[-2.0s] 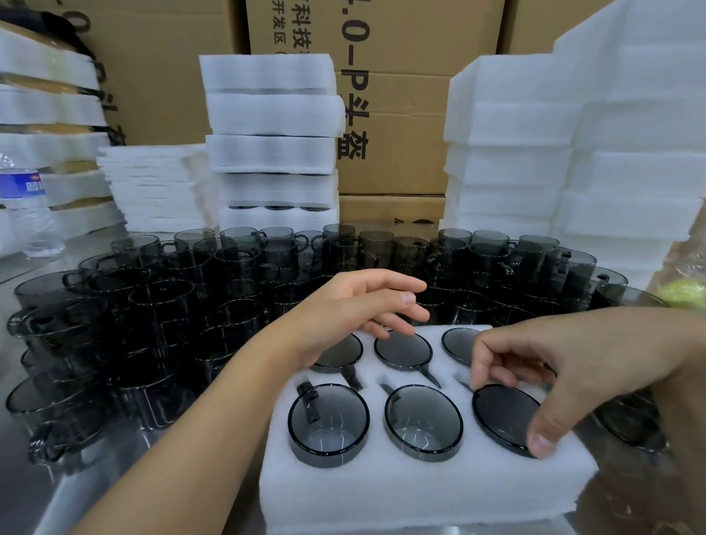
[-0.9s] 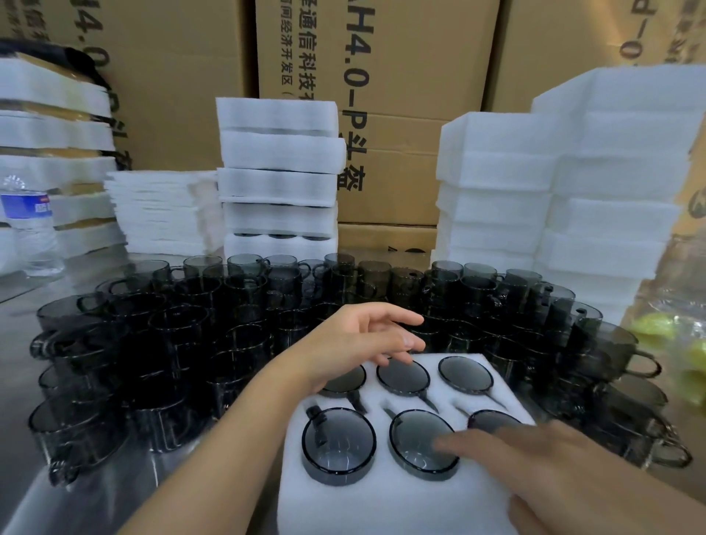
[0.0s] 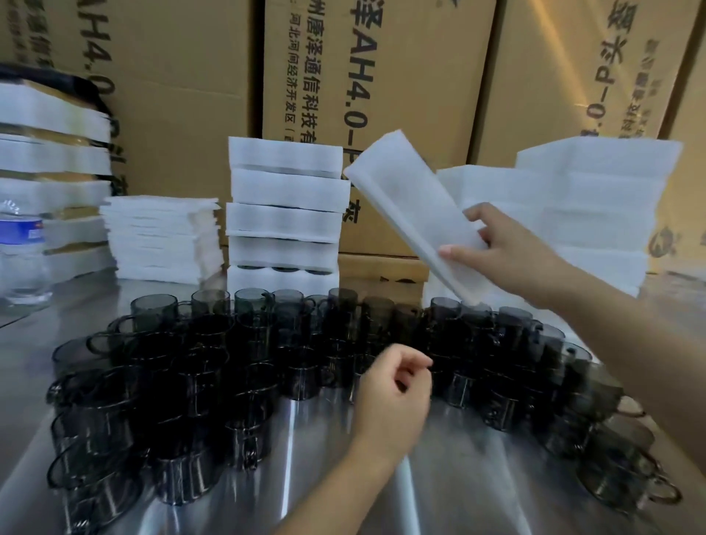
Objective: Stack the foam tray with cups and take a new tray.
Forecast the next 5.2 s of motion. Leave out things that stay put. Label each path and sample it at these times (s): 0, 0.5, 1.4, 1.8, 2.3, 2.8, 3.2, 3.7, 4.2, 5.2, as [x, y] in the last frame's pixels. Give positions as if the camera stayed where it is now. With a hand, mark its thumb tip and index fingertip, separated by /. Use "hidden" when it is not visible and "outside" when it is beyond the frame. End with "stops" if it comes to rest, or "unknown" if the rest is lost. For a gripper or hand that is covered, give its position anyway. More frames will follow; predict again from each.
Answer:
white foam tray with six cups: [417, 215] [389, 231] [393, 254] [391, 261] [392, 265] [389, 272] [386, 270] [382, 289] [378, 293] [386, 296]
left hand: [422, 371]/[434, 369] [400, 373]/[408, 361] [385, 377]/[397, 373] [395, 377]/[400, 363] [401, 372]/[406, 357] [401, 372]/[406, 357] [400, 371]/[406, 357] [399, 372]/[406, 359] [391, 373]/[400, 360] [390, 372]/[401, 363]
right hand: [435, 245]/[451, 229] [406, 262]/[418, 243] [421, 280]/[426, 258] [417, 272]/[412, 247] [417, 273]/[410, 254] [418, 280]/[408, 263] [411, 272]/[401, 261] [402, 299]/[401, 284] [372, 311]/[369, 301] [388, 298]/[389, 302]

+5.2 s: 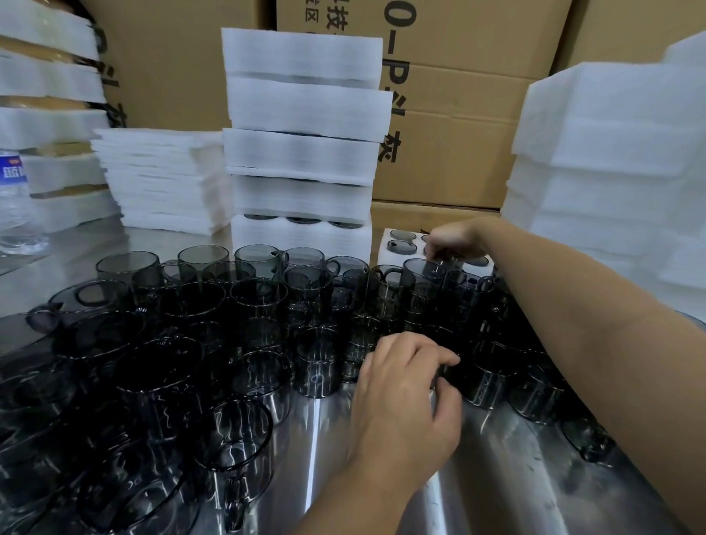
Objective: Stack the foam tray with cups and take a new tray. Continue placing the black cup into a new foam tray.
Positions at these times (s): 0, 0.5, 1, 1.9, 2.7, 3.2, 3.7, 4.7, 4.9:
white foam tray: [607, 97] [607, 97] [607, 97] [617, 91] outside [607, 464] outside outside outside
smoky black glass cup: [425, 276] [449, 257] [421, 214] [395, 343] [350, 388] hidden hidden hidden hidden
smoky black glass cup: hidden hidden hidden outside outside outside outside outside [670, 424]
left hand: [444, 377]/[458, 362] [438, 380]/[453, 361] [449, 354]/[387, 284] [440, 349]/[386, 285] [379, 390]/[328, 341] [374, 418]/[336, 356] [357, 416]/[405, 377] [489, 478]/[485, 429] [493, 477]/[486, 410]
right hand: [434, 260]/[435, 265] [432, 255]/[437, 255] [386, 191]/[413, 209] [567, 90]/[604, 51] [616, 0]/outside outside outside outside [660, 434]/[641, 377]

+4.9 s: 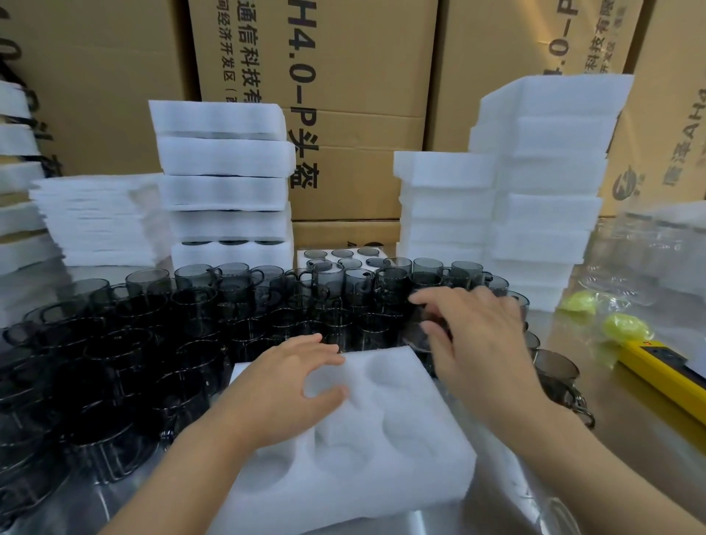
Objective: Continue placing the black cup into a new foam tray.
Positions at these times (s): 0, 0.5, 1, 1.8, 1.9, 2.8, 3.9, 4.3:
smoky black glass cup: [428, 328] [269, 286] [288, 314] [273, 320] [277, 327] [268, 374] [266, 383] [266, 382]
smoky black glass cup: hidden hidden hidden [114, 367] [114, 367] [114, 367] [116, 359] [125, 358]
left hand: [349, 383]/[352, 349] [278, 325]/[223, 274] [300, 343]/[278, 296] [275, 333]/[273, 305] [265, 336]/[274, 309] [266, 329]/[273, 314] [160, 329]/[130, 321] [173, 340]/[160, 344]
right hand: [430, 337]/[413, 305] [284, 282]/[261, 249] [275, 317]/[274, 282] [291, 295]/[273, 288] [272, 315]/[268, 295] [251, 384]/[249, 343] [262, 402]/[255, 367] [262, 399]/[254, 365]

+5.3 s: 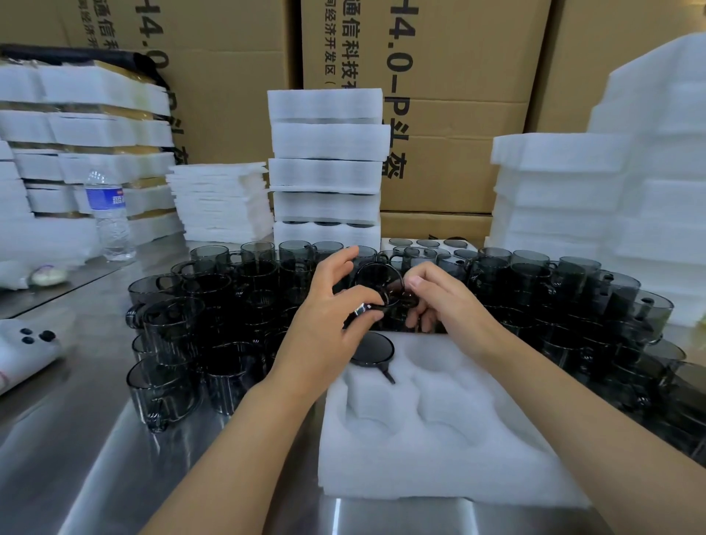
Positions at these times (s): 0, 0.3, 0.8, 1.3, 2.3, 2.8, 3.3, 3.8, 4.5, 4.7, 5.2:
smoky black glass cup: [378, 291] [382, 284] [385, 281] [416, 325] [432, 352] stops
smoky black glass cup: hidden hidden hidden [530, 275] [530, 275] [530, 275] [530, 275] [530, 275] [532, 275] [484, 267] [407, 293]
left hand: [376, 311]/[382, 304] [369, 305]/[380, 295] [375, 295]/[370, 261] [404, 358]/[408, 303] [406, 357]/[412, 321] [405, 356]/[414, 325] [432, 343]/[418, 331] [419, 333]/[425, 339] [419, 330]/[424, 328] [418, 326]/[413, 286] [410, 323]/[397, 278]
right hand: [409, 277]/[405, 297] [406, 297]/[413, 311] [393, 301]/[414, 305] [408, 321]/[402, 306] [427, 357]/[403, 322] [423, 367]/[404, 334] [422, 365]/[398, 320] [533, 297]/[552, 277] [538, 278]/[534, 261] [485, 263]/[487, 252] [420, 326]/[411, 265]

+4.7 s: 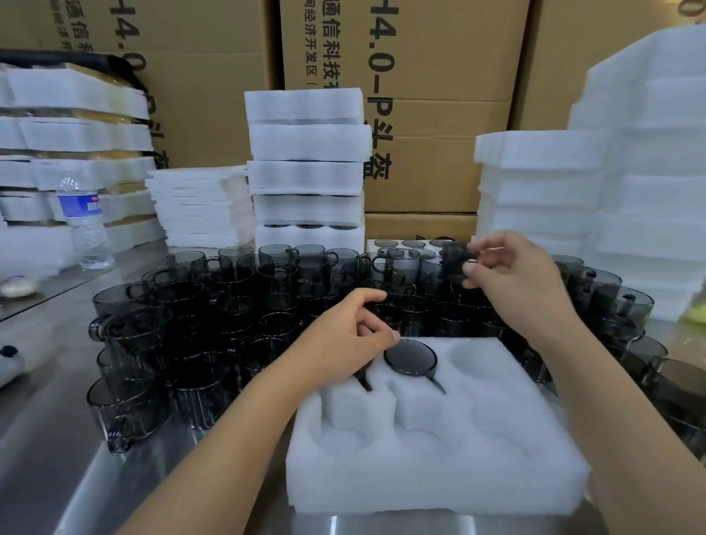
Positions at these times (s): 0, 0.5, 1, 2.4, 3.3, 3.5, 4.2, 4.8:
smoky black glass cup: [460, 268] [382, 296] [381, 305] [489, 346] [479, 353] [481, 362] [472, 364] [472, 362]
smoky black glass cup: hidden hidden hidden [279, 287] [279, 287] [279, 287] [279, 287] [265, 284]
left hand: [397, 330]/[392, 289] [389, 327]/[376, 281] [379, 330]/[371, 282] [391, 313]/[391, 291] [391, 316]/[394, 296] [391, 317]/[396, 298] [392, 324]/[400, 324] [281, 262]/[280, 249]
right hand: [464, 264]/[465, 252] [398, 330]/[388, 267] [399, 294]/[386, 278] [477, 360]/[467, 329] [461, 381]/[452, 337] [444, 343]/[451, 331] [414, 322]/[438, 343] [418, 322]/[445, 347]

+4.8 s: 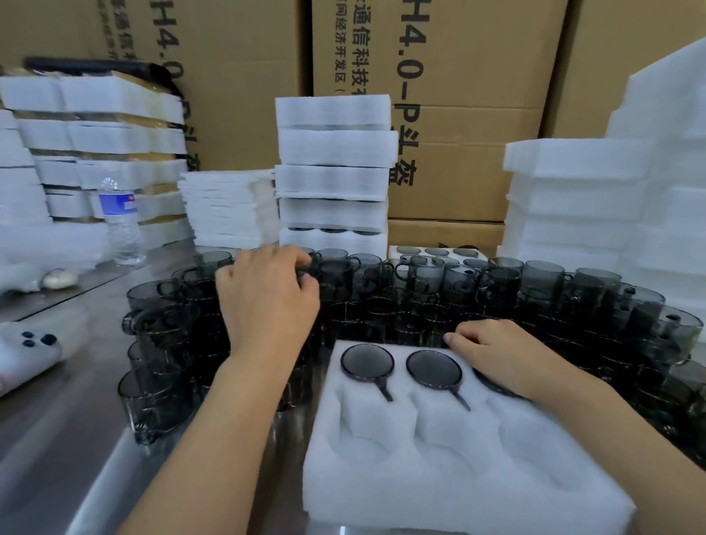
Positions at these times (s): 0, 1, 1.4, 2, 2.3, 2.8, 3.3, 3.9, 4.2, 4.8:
smoky black glass cup: [289, 287] [315, 281] [440, 284] [468, 307] [454, 303] [458, 297] [435, 362] [367, 413] [367, 414] [362, 421]
left hand: [306, 265]/[306, 252] [306, 289]/[310, 290] [431, 306]/[418, 305] [446, 278]/[444, 265] [435, 275]/[443, 262] [432, 277]/[420, 290] [413, 324]/[418, 336] [376, 271]/[376, 282] [364, 272]/[366, 270] [403, 325]/[404, 325]
right hand: [441, 332]/[469, 360] [443, 332]/[470, 355] [438, 336]/[450, 260] [448, 338]/[465, 273] [449, 338]/[448, 271] [456, 320]/[460, 255] [424, 397]/[397, 308] [333, 464]/[307, 362] [333, 458]/[312, 350] [335, 437]/[331, 379]

